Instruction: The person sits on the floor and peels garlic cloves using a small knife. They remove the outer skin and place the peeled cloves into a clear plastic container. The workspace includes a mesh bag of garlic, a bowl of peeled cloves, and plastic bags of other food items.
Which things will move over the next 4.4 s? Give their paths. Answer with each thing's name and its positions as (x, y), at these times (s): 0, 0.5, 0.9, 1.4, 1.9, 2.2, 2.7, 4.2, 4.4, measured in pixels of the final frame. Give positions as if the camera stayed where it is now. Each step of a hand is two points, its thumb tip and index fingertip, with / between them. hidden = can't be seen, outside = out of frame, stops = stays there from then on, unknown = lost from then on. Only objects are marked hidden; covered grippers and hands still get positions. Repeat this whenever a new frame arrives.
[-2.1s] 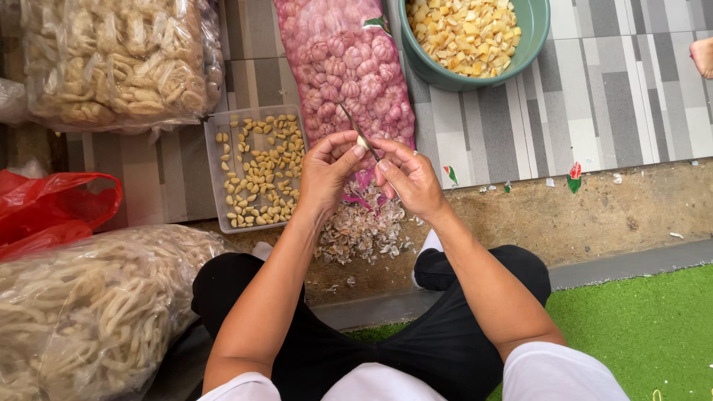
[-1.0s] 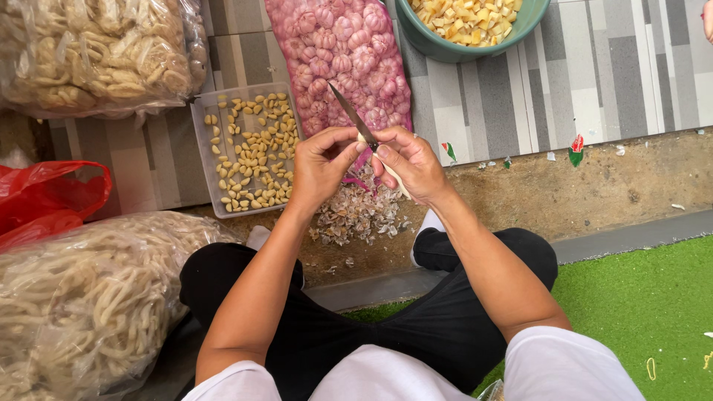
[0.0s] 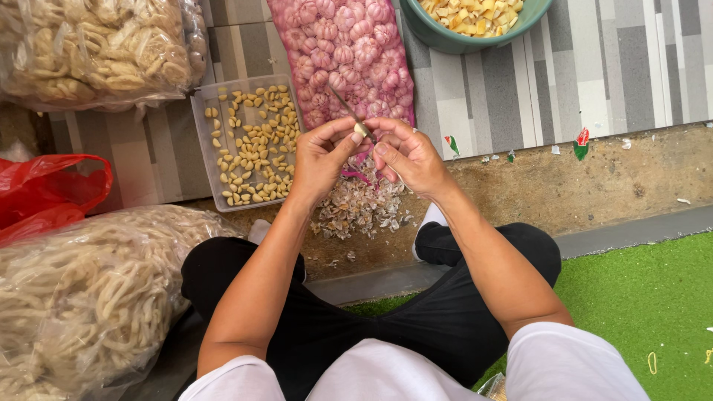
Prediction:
small knife with white handle: (363, 126) (362, 129) (372, 120) (359, 129) (357, 130) (351, 132) (361, 127) (335, 120) (343, 139)
single garlic clove: (360, 129) (356, 132) (348, 129) (352, 132) (349, 132) (347, 133) (336, 127) (329, 131) (322, 133)
left hand: (358, 135)/(360, 120) (359, 138)/(359, 123) (350, 130)/(352, 104) (356, 137)/(350, 100) (353, 136)/(339, 91) (351, 138)/(336, 89) (338, 127)/(332, 98) (331, 132)/(329, 118) (326, 132)/(326, 125)
right hand: (379, 147)/(366, 126) (377, 151)/(366, 128) (384, 141)/(373, 119) (375, 148)/(363, 127) (374, 148)/(362, 127) (371, 152)/(361, 128) (375, 146)/(364, 122) (349, 147)/(337, 124) (356, 156)/(342, 138)

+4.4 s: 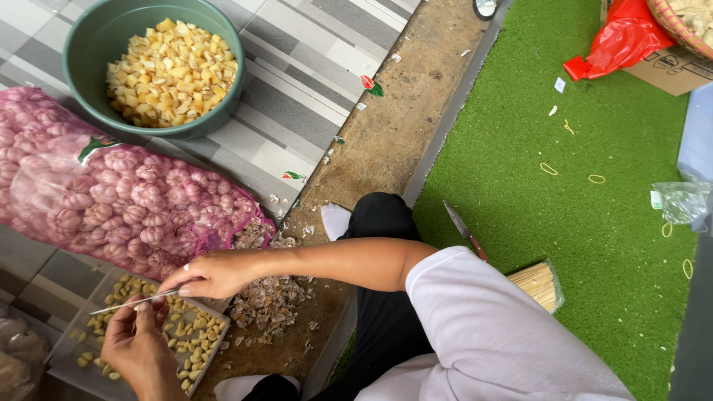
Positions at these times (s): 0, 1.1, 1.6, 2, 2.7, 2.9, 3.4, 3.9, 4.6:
small knife with white handle: (159, 295) hidden hidden hidden (148, 261) (86, 280) (68, 324) hidden hidden
cluster of garlic cloves: hidden hidden hidden hidden (87, 342) (103, 331) (107, 329) (108, 329) (102, 314)
left hand: (143, 303)/(139, 297) (231, 197)/(232, 195) (241, 195)/(234, 189) (243, 223)/(241, 220) (86, 341)/(82, 319) (102, 329)/(93, 317) (90, 322)/(100, 305) (78, 327)/(85, 303) (84, 311)/(90, 298)
right hand: (183, 295)/(160, 294) (269, 235)/(262, 237) (275, 289)/(279, 288) (274, 301)/(276, 303) (176, 260)/(192, 260) (118, 289)/(107, 285) (101, 325)/(82, 320) (110, 310)/(96, 305) (114, 313)/(92, 305)

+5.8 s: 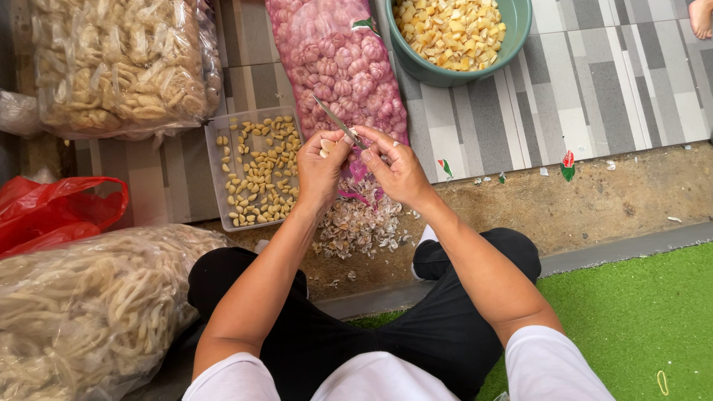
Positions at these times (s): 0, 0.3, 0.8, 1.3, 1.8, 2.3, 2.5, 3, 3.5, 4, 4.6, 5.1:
small knife with white handle: (350, 133) (351, 135) (367, 137) (363, 138) (359, 138) (365, 136) stops
left hand: (348, 138)/(348, 136) (350, 142)/(349, 142) (354, 143)/(358, 130) stops
right hand: (362, 155)/(357, 128) (362, 155)/(357, 134) (376, 149)/(368, 140) (387, 136)/(378, 129) (372, 154)/(364, 136) (374, 151)/(365, 141) (375, 150)/(368, 143) (377, 149)/(365, 140) (378, 147)/(366, 134) stops

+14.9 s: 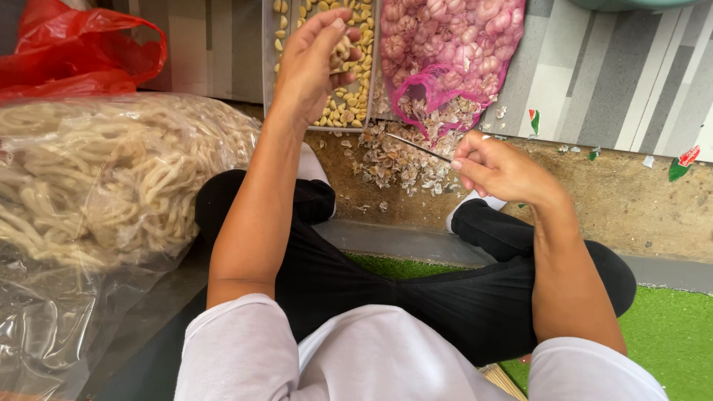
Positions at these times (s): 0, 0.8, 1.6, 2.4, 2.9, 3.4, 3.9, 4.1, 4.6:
small knife with white handle: (441, 157) (461, 128) (459, 105) (463, 103) (468, 108) (462, 107) (482, 115) (469, 110) (470, 113)
cluster of garlic cloves: (340, 50) (423, 112) (420, 110) (428, 120) (429, 124) (422, 114) (425, 108) (426, 110) (429, 118)
left hand: (340, 24)/(352, 14) (447, 108)/(456, 94) (447, 108)/(447, 101) (454, 119)/(450, 113) (459, 124)/(453, 118) (453, 112)/(463, 101) (453, 110)/(457, 86) (450, 113)/(452, 91) (458, 125)/(459, 107)
right hand: (457, 164)/(454, 164) (466, 140)/(462, 107) (464, 134)/(474, 97) (466, 136)/(464, 112) (473, 129)/(470, 117) (470, 135)/(469, 116) (494, 131)/(488, 131) (481, 136)/(481, 116) (479, 136)/(475, 112)

